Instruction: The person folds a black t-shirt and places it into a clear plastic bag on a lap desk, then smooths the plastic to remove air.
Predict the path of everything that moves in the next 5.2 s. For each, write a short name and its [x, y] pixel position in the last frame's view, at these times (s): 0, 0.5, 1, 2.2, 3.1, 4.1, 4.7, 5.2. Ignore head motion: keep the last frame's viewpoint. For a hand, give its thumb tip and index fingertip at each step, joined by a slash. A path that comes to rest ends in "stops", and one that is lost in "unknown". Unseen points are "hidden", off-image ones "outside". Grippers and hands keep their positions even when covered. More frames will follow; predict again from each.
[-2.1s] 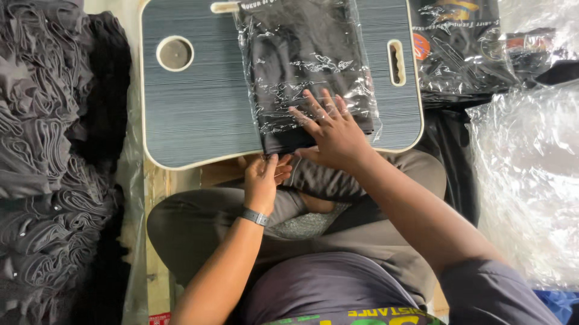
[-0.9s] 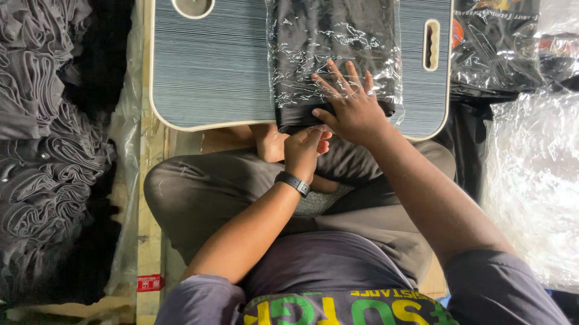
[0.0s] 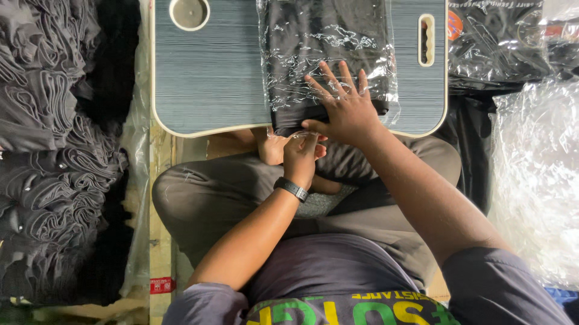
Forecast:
folded black t-shirt: [327, 59] [320, 40] [328, 39] [322, 40] [330, 42] [330, 45] stops
clear plastic bag: [327, 59] [321, 44] [327, 43] [322, 44] [330, 45] stops
left hand: [314, 132]/[322, 136] [315, 134]/[322, 137] [318, 167]/[314, 172] [299, 98]/[295, 100] [298, 133]/[293, 108] [273, 107]/[272, 108] [275, 104]/[275, 106] [275, 101]/[274, 99]
right hand: [303, 127]/[307, 77] [299, 110]/[302, 56] [328, 131]/[321, 107] [388, 102]/[376, 87] [373, 124]/[375, 104] [395, 111]/[398, 111] [402, 105]/[400, 104] [397, 101]/[397, 100]

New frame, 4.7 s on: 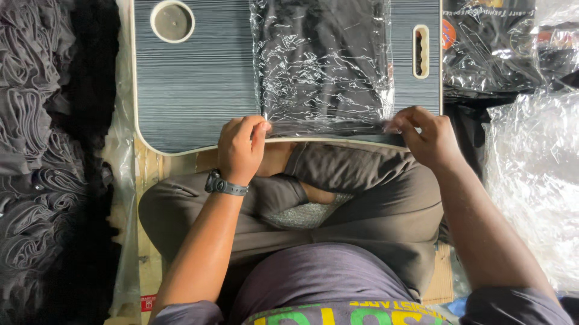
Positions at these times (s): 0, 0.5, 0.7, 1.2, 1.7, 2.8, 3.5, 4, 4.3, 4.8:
folded black t-shirt: [324, 63] [324, 64] [324, 64] [324, 62] [331, 52] [325, 48] [323, 54] [329, 76] [346, 107] [441, 72]
clear plastic bag: [324, 63] [324, 64] [324, 64] [324, 62] [331, 52] [325, 48] [323, 54] [329, 76] [346, 107] [441, 72]
left hand: [266, 123]/[266, 124] [266, 120]/[265, 117] [265, 121]/[258, 103] [264, 121]/[266, 92] [269, 112]/[259, 82] [326, 16]/outside [303, 1]/outside [294, 157]/[309, 149] [324, 183]/[326, 158] [303, 197]/[304, 185]
right hand: [396, 121]/[394, 120] [391, 115]/[391, 114] [406, 115]/[404, 109] [317, 155]/[336, 117] [374, 137]/[402, 102] [334, 16]/outside outside [344, 171]/[343, 146] [371, 167]/[356, 152] unknown

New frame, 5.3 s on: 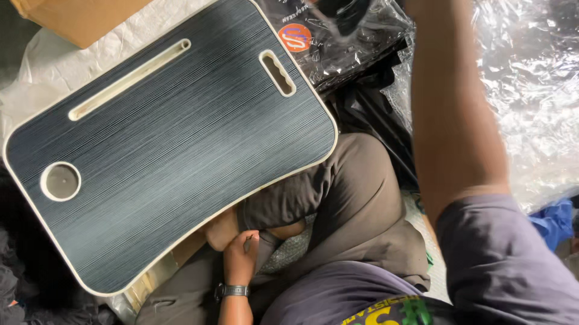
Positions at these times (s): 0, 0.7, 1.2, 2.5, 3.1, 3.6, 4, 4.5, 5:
folded black t-shirt: [348, 18] [309, 32] stops
clear plastic bag: [348, 18] [309, 32] stops
clear plastic bag: hidden hidden [516, 133] [153, 165] [162, 148] [193, 139] [179, 142] [188, 131] [187, 133]
left hand: [255, 236]/[257, 233] [255, 237]/[258, 234] [261, 240]/[262, 236] [265, 240]/[261, 233] [262, 241]/[260, 233] [262, 240]/[260, 233] [254, 246]/[253, 239] [187, 216]/[172, 211] [188, 213]/[184, 212]
right hand: outside [365, 50]/[389, 55] [483, 124]/[512, 90] [220, 178]/[209, 177] [257, 120]/[224, 125] [235, 193]/[222, 180] [240, 181]/[223, 164] [190, 206]/[179, 196] [189, 202]/[186, 197]

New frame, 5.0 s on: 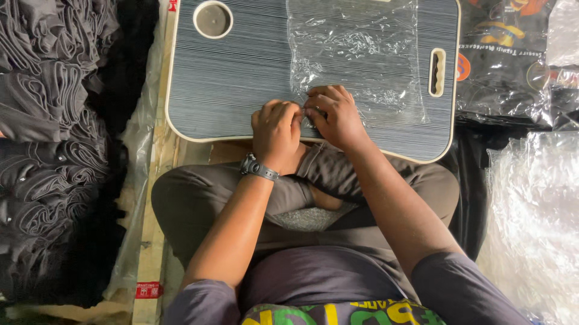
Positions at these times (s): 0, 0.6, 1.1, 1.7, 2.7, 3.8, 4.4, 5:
clear plastic bag: [356, 59] [358, 53] [355, 56] [362, 59] [358, 51] [354, 71] [351, 62] [353, 55]
left hand: [299, 119]/[298, 116] [317, 64]/[316, 38] [318, 63]/[315, 37] [319, 64]/[318, 37] [321, 64]/[320, 38] [322, 65]/[321, 39] [322, 70]/[322, 48] [316, 78]/[304, 34]
right hand: [306, 112]/[306, 106] [308, 112]/[305, 108] [337, 140]/[327, 125] [366, 151]/[364, 145] [396, 125]/[394, 126] [424, 160]/[411, 150] [391, 127]/[405, 77] [377, 137]/[384, 77]

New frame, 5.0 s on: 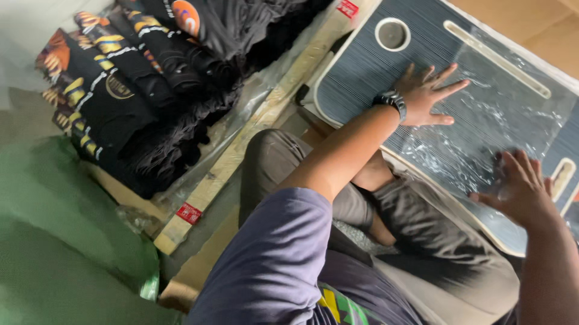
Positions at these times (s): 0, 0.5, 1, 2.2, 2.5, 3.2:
folded black printed t-shirt: [222, 18] [222, 18] [200, 10] [308, 62] [393, 159] [547, 250]
left hand: [451, 120]/[464, 81] [180, 50]/[190, 44] outside/[165, 6] [254, 58]/[241, 41] [404, 185]/[403, 122] outside
right hand: [473, 197]/[508, 151] [382, 117]/[383, 99] [195, 18]/outside [297, 94]/[298, 84] [407, 174]/[406, 148] outside

